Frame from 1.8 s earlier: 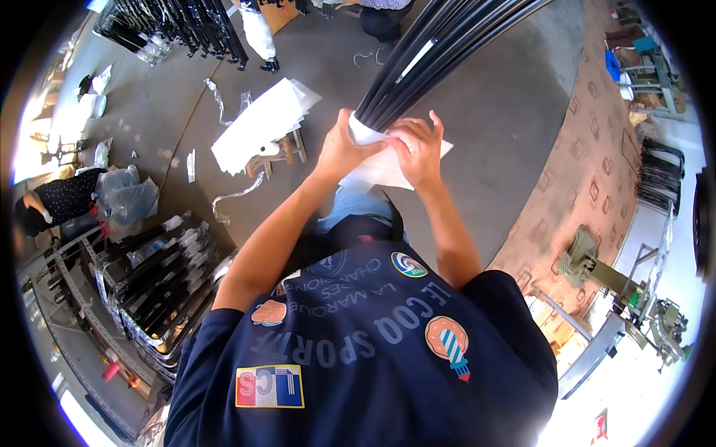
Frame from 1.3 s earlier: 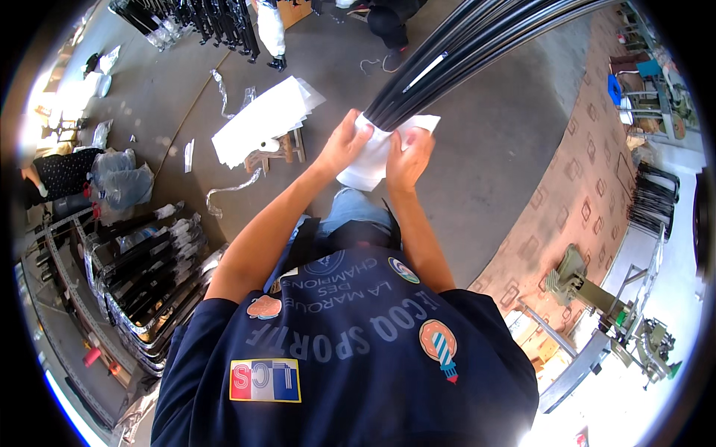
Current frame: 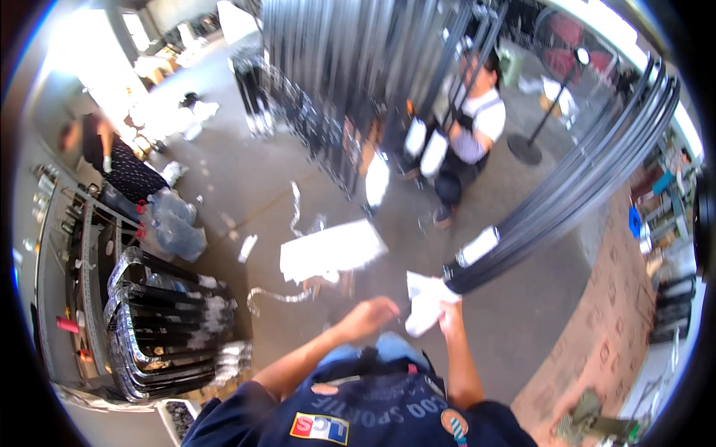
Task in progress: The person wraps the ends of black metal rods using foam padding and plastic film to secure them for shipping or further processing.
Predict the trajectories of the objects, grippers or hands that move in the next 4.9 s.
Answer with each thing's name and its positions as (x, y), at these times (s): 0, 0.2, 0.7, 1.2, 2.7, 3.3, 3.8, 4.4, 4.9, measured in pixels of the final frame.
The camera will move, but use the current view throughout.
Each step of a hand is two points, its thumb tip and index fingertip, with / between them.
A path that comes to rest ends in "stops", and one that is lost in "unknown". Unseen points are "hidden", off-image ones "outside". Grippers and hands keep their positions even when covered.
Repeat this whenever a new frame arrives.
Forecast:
bundle of black metal rods: (571, 207) (575, 205) (563, 196) (560, 195) (561, 208) (562, 199) (561, 205) (556, 218) (563, 218)
left hand: (390, 316)/(396, 313) (417, 306)/(428, 302) unknown
right hand: (433, 304)/(438, 281) (436, 300)/(440, 278) (433, 302)/(434, 276) (436, 297)/(434, 274) (428, 299)/(424, 275) (435, 304)/(429, 280) (433, 304)/(429, 282) (438, 304)/(438, 275) (438, 301)/(438, 274)

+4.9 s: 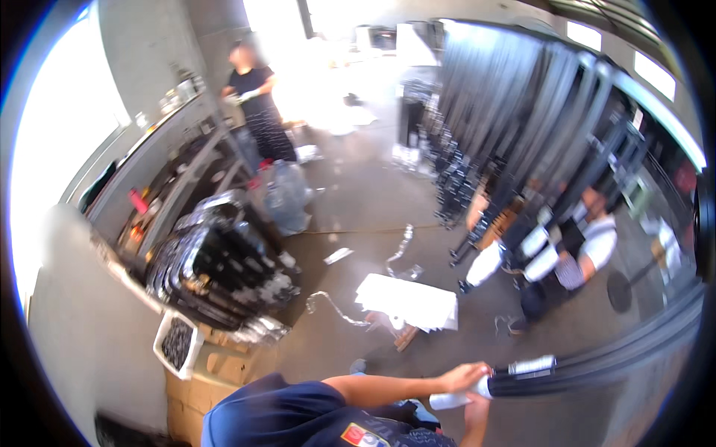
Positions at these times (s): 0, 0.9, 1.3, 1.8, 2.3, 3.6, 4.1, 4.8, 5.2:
bundle of black metal rods: (610, 364) (608, 349) (600, 346) (598, 378) (578, 385) (555, 394) (573, 369) (574, 363) (609, 359)
white foam sheet: (461, 396) (455, 388) (457, 389) (467, 382) (468, 379) (473, 389) (483, 385) (483, 395) (469, 393)
roll of plastic film: (397, 322) (397, 322) (397, 322) (397, 322) (397, 322) (395, 332) (472, 395) (458, 407) (458, 413)
left hand: (485, 369)/(489, 372) (446, 380)/(448, 374) (450, 387)/(452, 380) (432, 400)/(457, 396) (402, 378)/(412, 381) (392, 326)/(391, 322) (474, 377)/(484, 385) (470, 390)/(481, 391) (468, 386)/(480, 389)
right hand: (467, 392)/(481, 370) (456, 386)/(465, 369) (456, 385)/(465, 369) (464, 383)/(479, 374) (476, 377)/(493, 371) (482, 390)/(503, 385) (483, 380)/(487, 374) (455, 419)/(472, 408) (451, 417)/(474, 399)

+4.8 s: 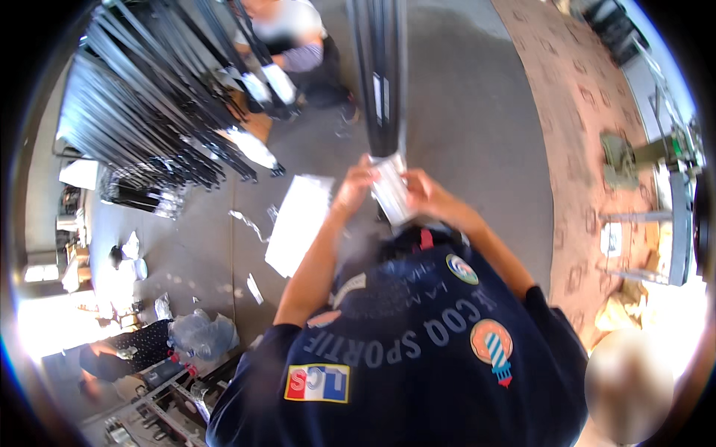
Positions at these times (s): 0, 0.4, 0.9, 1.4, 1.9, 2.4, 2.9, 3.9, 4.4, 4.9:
bundle of black metal rods: (384, 56) (401, 15) (424, 8) (419, 2) (409, 13) (369, 26) (366, 26) (375, 30) (399, 4) outside
white foam sheet: (387, 164) (381, 180) (393, 217) (392, 213) (389, 221) (382, 226) (372, 211) (378, 199) (379, 215) (379, 230)
roll of plastic film: (393, 196) (401, 198) (374, 197) (360, 190) (402, 187) (365, 183) (252, 120) (309, 264) (382, 206) (388, 207)
left hand: (378, 179)/(385, 165) (371, 181)/(381, 166) (378, 182)/(381, 166) (387, 179)/(378, 165) (383, 181)/(371, 177) (369, 201)/(370, 187) (365, 203)/(370, 200) (374, 199)/(378, 200) (385, 203)/(380, 184) (379, 195)/(382, 184)
right hand: (406, 202)/(401, 179) (401, 207)/(390, 175) (383, 203)/(351, 183) (362, 178)/(341, 175) (414, 175)/(385, 190) (377, 193)/(352, 180) (246, 133)/(249, 119) (310, 276)/(290, 245) (388, 218)/(373, 203) (391, 225)/(380, 211)

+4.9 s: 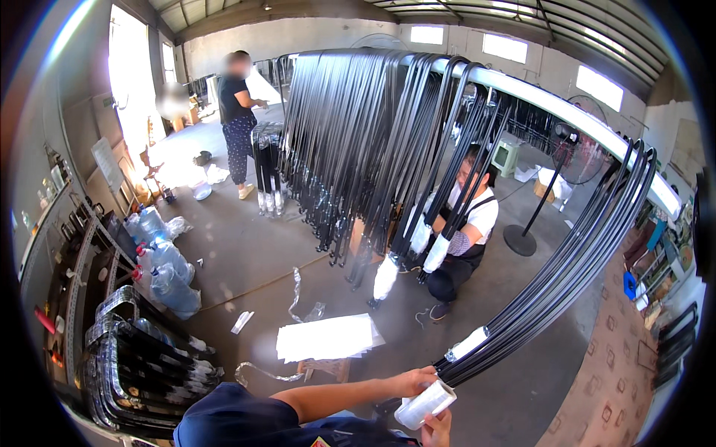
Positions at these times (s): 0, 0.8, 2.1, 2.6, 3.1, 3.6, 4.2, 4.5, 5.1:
bundle of black metal rods: (565, 291) (496, 343) (504, 345) (516, 333) (513, 337) (506, 344) (536, 319) (538, 314) (515, 341)
white foam sheet: (405, 411) (428, 395) (425, 408) (423, 409) (427, 407) (422, 412) (430, 409) (435, 402) (434, 422)
roll of plastic film: (426, 405) (432, 417) (443, 417) (446, 415) (450, 415) (448, 413) (451, 412) (449, 411) (451, 406)
left hand: (429, 394)/(439, 389) (425, 390)/(433, 391) (444, 396)/(449, 395) (442, 394)/(447, 392) (440, 393)/(439, 396) (435, 403)/(444, 396) (435, 396)/(436, 399) (435, 397)/(435, 397) (447, 378)/(443, 380)
right hand: (422, 417)/(424, 403) (437, 421)/(438, 401) (449, 420)/(446, 401) (454, 414)/(447, 398) (460, 412)/(448, 396) (460, 411)/(450, 397) (459, 412)/(458, 399) (455, 410)/(460, 397) (452, 409)/(465, 396)

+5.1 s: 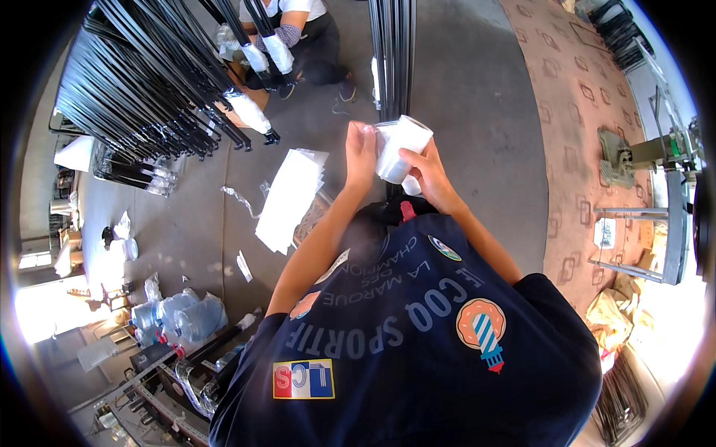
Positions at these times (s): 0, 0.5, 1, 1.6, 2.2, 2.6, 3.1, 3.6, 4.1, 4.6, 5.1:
bundle of black metal rods: (395, 39) (403, 43) (402, 40) (385, 44) (370, 64) (373, 64) (383, 57) (388, 51) (398, 49) (409, 61) (407, 67)
white foam sheet: (404, 177) (411, 176) (411, 177) (398, 162) (380, 164) (381, 160) (382, 163) (387, 157) (386, 148) (405, 135) (406, 136)
roll of plastic film: (403, 149) (406, 150) (408, 150) (427, 109) (340, 114) (342, 117) (343, 122) (344, 133) (402, 179) (436, 157) (428, 152)
left hand: (373, 127)/(373, 133) (386, 119)/(390, 121) (390, 131)/(392, 134) (378, 127)/(381, 140) (354, 139)/(353, 140) (357, 136)/(346, 138) (361, 143)/(333, 128) (367, 143)/(339, 138) (399, 198)/(382, 161) (429, 183)/(422, 145) (406, 156)/(411, 130)
right hand: (404, 150)/(408, 128) (404, 149)/(410, 131) (410, 144)/(411, 131) (420, 111)/(426, 91) (361, 97)/(348, 106) (362, 101)/(347, 116) (363, 108)/(351, 116) (374, 131)/(372, 128) (376, 125)/(374, 124) (445, 165)/(428, 138) (446, 154)/(423, 134)

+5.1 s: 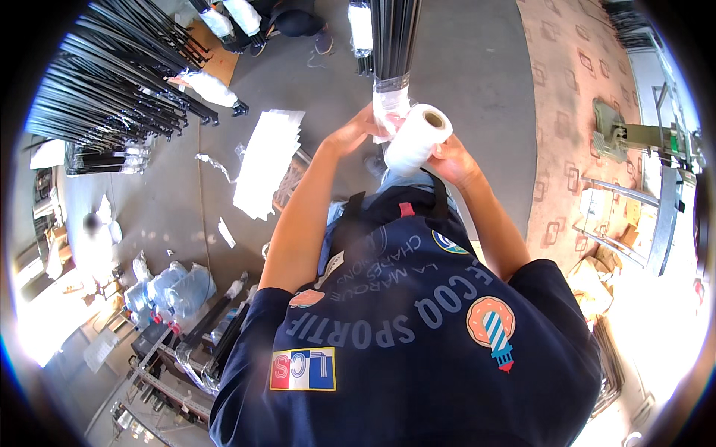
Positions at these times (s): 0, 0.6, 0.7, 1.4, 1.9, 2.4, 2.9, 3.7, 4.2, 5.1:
bundle of black metal rods: (394, 28) (385, 45) (382, 45) (370, 37) (368, 49) (353, 62) (359, 55) outside outside (387, 22)
white foam sheet: (390, 108) (384, 144) (381, 143) (362, 143) (357, 146) (351, 150) (360, 151) (340, 147) (353, 149) (368, 137)
roll of plastic film: (417, 139) (406, 94) (344, 112) (317, 135) (309, 163) (336, 201) (363, 208) (338, 162) (326, 140) (329, 185)
left hand: (390, 135)/(396, 101) (382, 159)/(384, 133) (379, 160)/(375, 134) (336, 151)/(315, 135) (327, 183)/(313, 158) (336, 215)/(329, 185) (360, 144)/(376, 124) (356, 144)/(329, 125) (337, 164)/(315, 124) (338, 205)/(334, 171)
right hand: (438, 147)/(411, 114) (395, 107)/(384, 95) (360, 117)/(351, 112) (324, 131)/(322, 133) (348, 167)/(351, 134) (327, 225)/(335, 184) (352, 227)/(364, 185) (343, 134)/(326, 132) (343, 130)/(329, 126) (361, 175)/(362, 148)

